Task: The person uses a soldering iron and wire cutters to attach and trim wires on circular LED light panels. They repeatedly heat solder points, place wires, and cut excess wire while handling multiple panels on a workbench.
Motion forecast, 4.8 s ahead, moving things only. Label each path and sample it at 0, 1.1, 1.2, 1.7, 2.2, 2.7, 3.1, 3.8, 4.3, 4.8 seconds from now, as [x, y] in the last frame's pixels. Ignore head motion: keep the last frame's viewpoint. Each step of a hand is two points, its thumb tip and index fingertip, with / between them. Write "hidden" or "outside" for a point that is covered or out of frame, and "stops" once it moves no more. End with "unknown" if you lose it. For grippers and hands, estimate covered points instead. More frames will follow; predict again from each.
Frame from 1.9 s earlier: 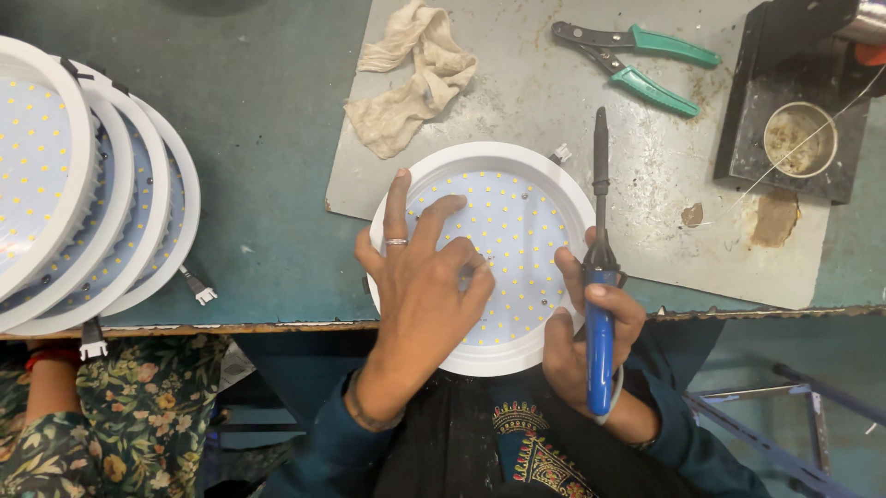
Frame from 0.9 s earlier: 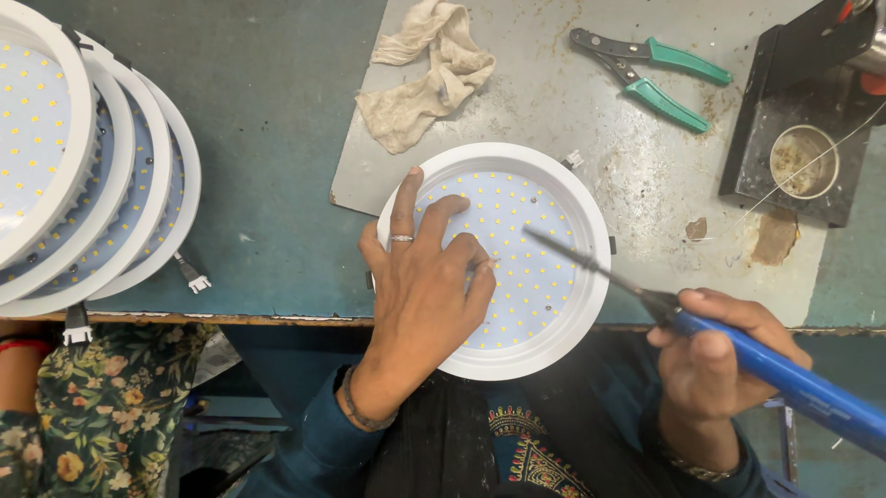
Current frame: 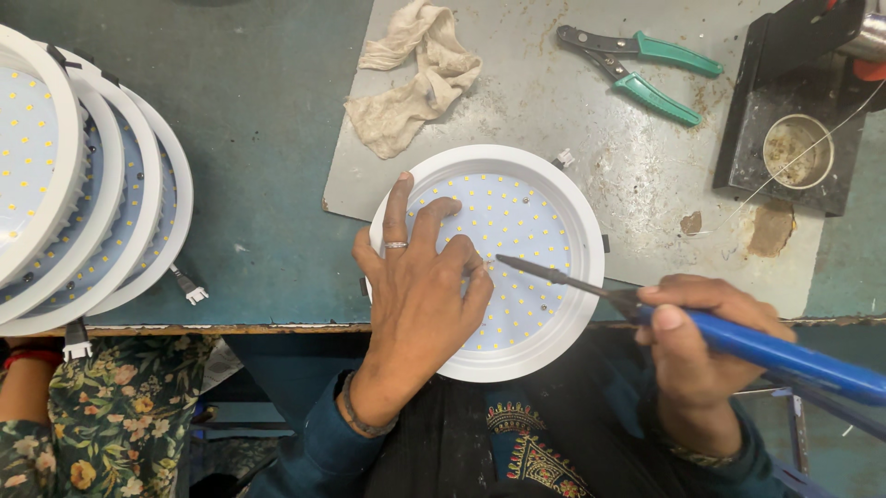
blue soldering iron: [685, 322] [686, 310] [692, 305] [798, 184] [802, 154] [607, 205] [409, 256] [185, 159] [416, 183] [513, 159]
round white LED panel: [487, 263] [481, 260] [476, 260] [387, 64] outside outside stops
round white LED panel: [8, 155] [8, 155] [8, 155] [8, 155] [8, 155] [8, 155] outside [105, 126] [269, 183] [333, 133]
round white LED panel: [30, 196] [30, 196] [30, 196] [30, 196] [30, 196] [30, 196] outside [95, 173] [239, 232] [311, 228]
round white LED panel: [65, 206] [65, 206] [65, 206] [65, 206] [65, 206] [65, 206] outside [108, 187] [253, 230] [276, 218]
round white LED panel: [102, 202] [102, 202] [102, 202] [102, 202] [102, 202] [102, 202] outside [114, 204] [236, 263] [221, 289]
left hand: [477, 274]/[466, 275] [471, 271]/[462, 269] [451, 260]/[441, 239] [251, 95]/[203, 24] outside outside outside outside/[30, 154] outside/[68, 147] [171, 182]/[149, 84]
right hand: [660, 301]/[653, 291] [665, 290]/[656, 285] [680, 289]/[669, 282] [790, 243]/[796, 224] [758, 206]/[772, 179] [681, 236]/[702, 196] [392, 310]/[404, 221] [105, 247]/[173, 58] [345, 252]/[409, 104] [450, 215]/[521, 89]

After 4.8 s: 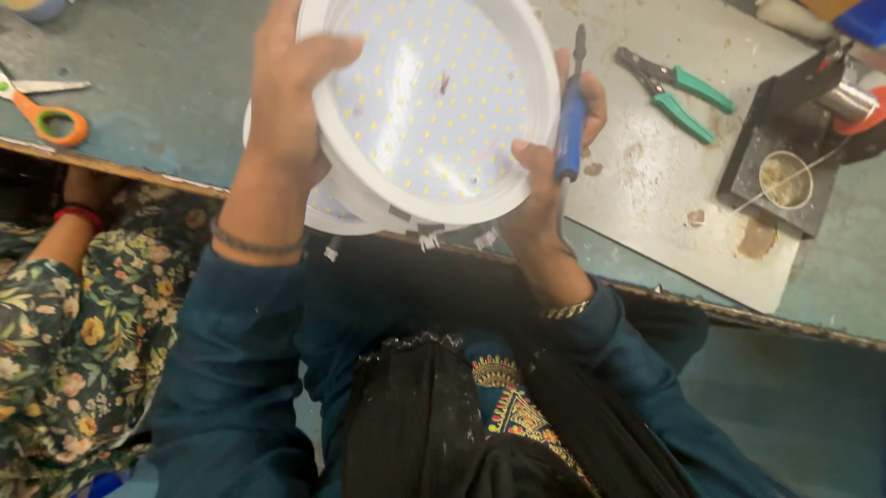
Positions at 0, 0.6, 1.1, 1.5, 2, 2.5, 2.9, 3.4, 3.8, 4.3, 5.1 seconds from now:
blue soldering iron: [572, 111] [730, 220] [744, 303] [731, 328] [683, 332] [702, 299] [694, 314] [694, 314] [696, 315] [700, 317] [762, 369]
round white LED panel: [432, 90] [582, 147] [582, 247] [571, 261] [562, 266] [557, 262] [557, 266] [556, 268] [558, 267] [557, 269] [568, 270]
round white LED panel: [415, 127] [451, 128] [436, 116] [374, 62] stops
round white LED panel: [375, 140] [396, 131] [329, 126] stops
left hand: [346, 55]/outside [502, 132]/[486, 39] [556, 209]/[574, 160] [564, 144]/[562, 109] [575, 260]/[583, 241] [575, 262]/[588, 240] [585, 254]/[589, 244] [593, 251]/[583, 248] [589, 252]/[582, 246] stops
right hand: [518, 141]/[586, 67] [649, 221]/[674, 182] [655, 306]/[743, 295] [644, 307]/[734, 303] [610, 329]/[679, 327] [628, 307]/[695, 302] [619, 318]/[681, 316] [619, 317]/[683, 316] [621, 318]/[685, 319] [625, 318]/[688, 318] [789, 370]/[785, 360]

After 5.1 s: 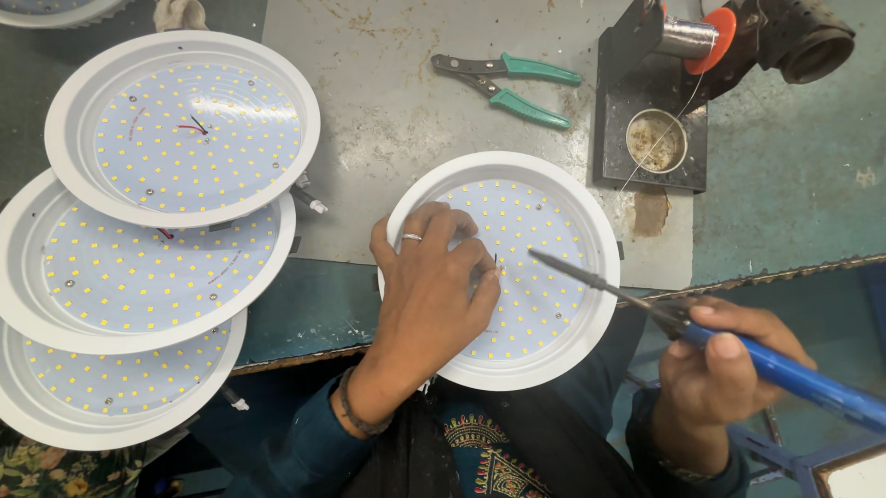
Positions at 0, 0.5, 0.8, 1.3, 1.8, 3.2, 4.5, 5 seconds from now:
blue soldering iron: [713, 339] [681, 314] [693, 307] [683, 306] [695, 303] [622, 241] [615, 290] [615, 290]
round white LED panel: [501, 270] [495, 270] [495, 270] [496, 268] [494, 268] [473, 280] [485, 290] [484, 291]
left hand: [494, 277]/[483, 273] [489, 278]/[480, 278] [490, 279]/[480, 279] [490, 276]/[480, 276] [491, 275]/[480, 275] [453, 197]/[480, 139] [472, 302]/[460, 301] [466, 308]/[464, 304]
right hand: [738, 338]/[733, 319] [676, 301]/[661, 292] [705, 297]/[705, 288] [679, 291]/[664, 289] [701, 288]/[719, 280] [616, 277]/[635, 222] [576, 332]/[611, 294] [578, 330]/[618, 293]

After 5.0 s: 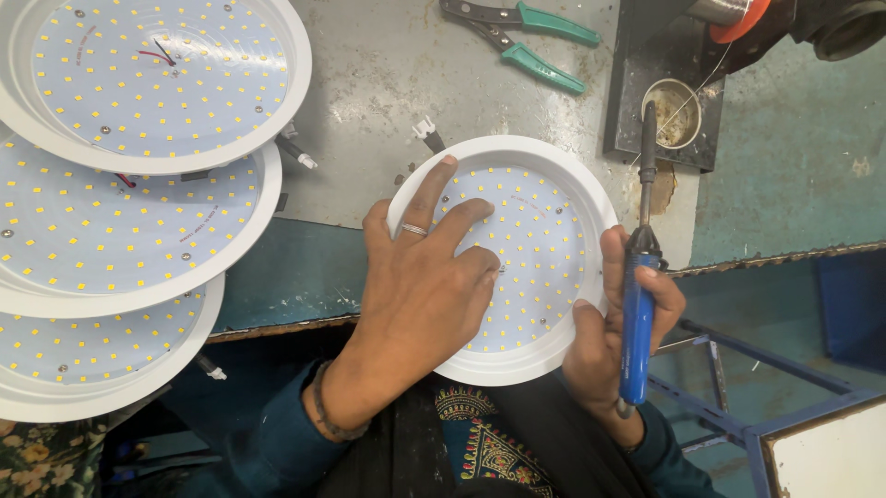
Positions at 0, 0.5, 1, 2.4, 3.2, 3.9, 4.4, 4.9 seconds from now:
blue soldering iron: [641, 270] [722, 285] [756, 329] [857, 109] stops
green-handled wire cutters: [515, 36] [515, 36] [515, 36] [534, 41] [679, 318] [631, 339] [624, 340] [619, 344]
left hand: [490, 278]/[487, 273] [491, 271]/[482, 271] [488, 271]/[480, 269] [490, 265]/[494, 261] [498, 281]/[500, 275] [495, 268]/[495, 269] [503, 267]/[503, 263] [506, 269]/[504, 260]
right hand: [586, 306]/[642, 272] [706, 327]/[762, 298] [820, 348]/[794, 314] [526, 63]/outside [677, 357]/[614, 307] [611, 358]/[563, 335] [605, 365]/[562, 335] [579, 369]/[566, 332]

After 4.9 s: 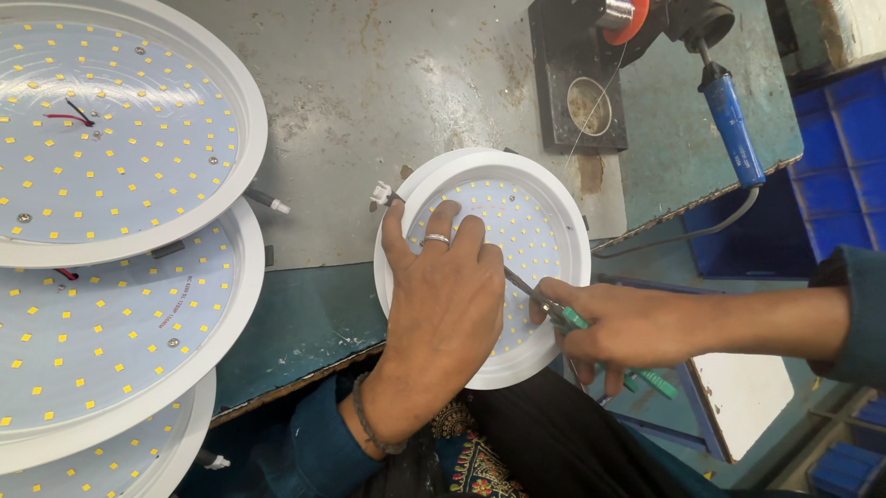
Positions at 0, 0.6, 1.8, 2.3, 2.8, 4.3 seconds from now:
green-handled wire cutters: [573, 321] [573, 318] [574, 319] [569, 321] [575, 322] [606, 327]
left hand: [486, 278]/[481, 269] [485, 278]/[482, 271] [484, 275]/[481, 269] [487, 281]/[483, 267] [493, 277]/[490, 268] [503, 269]/[496, 264]
right hand: [561, 354]/[535, 321] [563, 351]/[533, 323] [564, 348]/[535, 321] [567, 347]/[544, 322] [579, 358]/[534, 318] [595, 361]/[559, 318]

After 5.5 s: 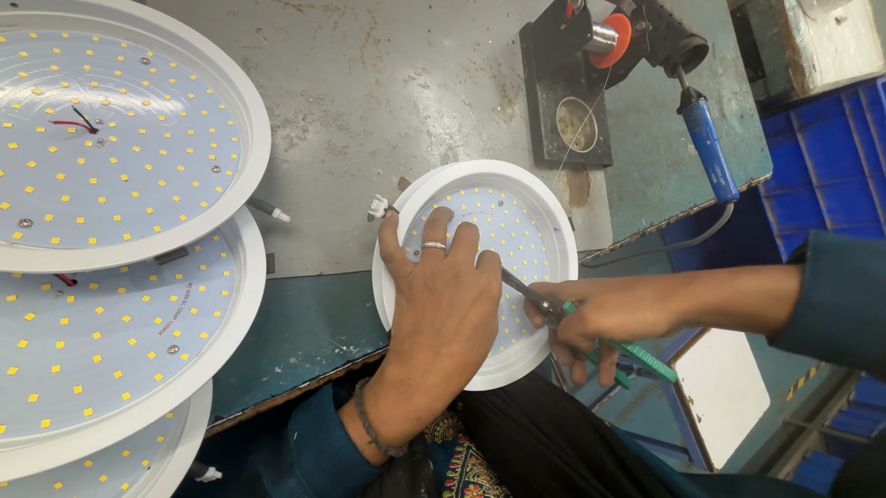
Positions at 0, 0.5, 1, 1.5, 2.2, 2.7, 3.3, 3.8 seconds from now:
green-handled wire cutters: [570, 317] [568, 319] [565, 311] [599, 205] [490, 90] stops
round white LED panel: [478, 274] [478, 275] [482, 272] [483, 273] [504, 282] stops
left hand: [479, 283]/[479, 276] [482, 281]/[482, 274] [482, 278]/[484, 270] [479, 279]/[481, 273] [500, 283]/[505, 272] [508, 299]/[511, 293] [504, 295]/[500, 295] [502, 298]/[499, 296]
right hand: [581, 344]/[543, 329] [572, 347]/[547, 327] [564, 336]/[529, 315] [595, 238]/[570, 182] [551, 233]/[565, 168] [547, 255]/[558, 217] stops

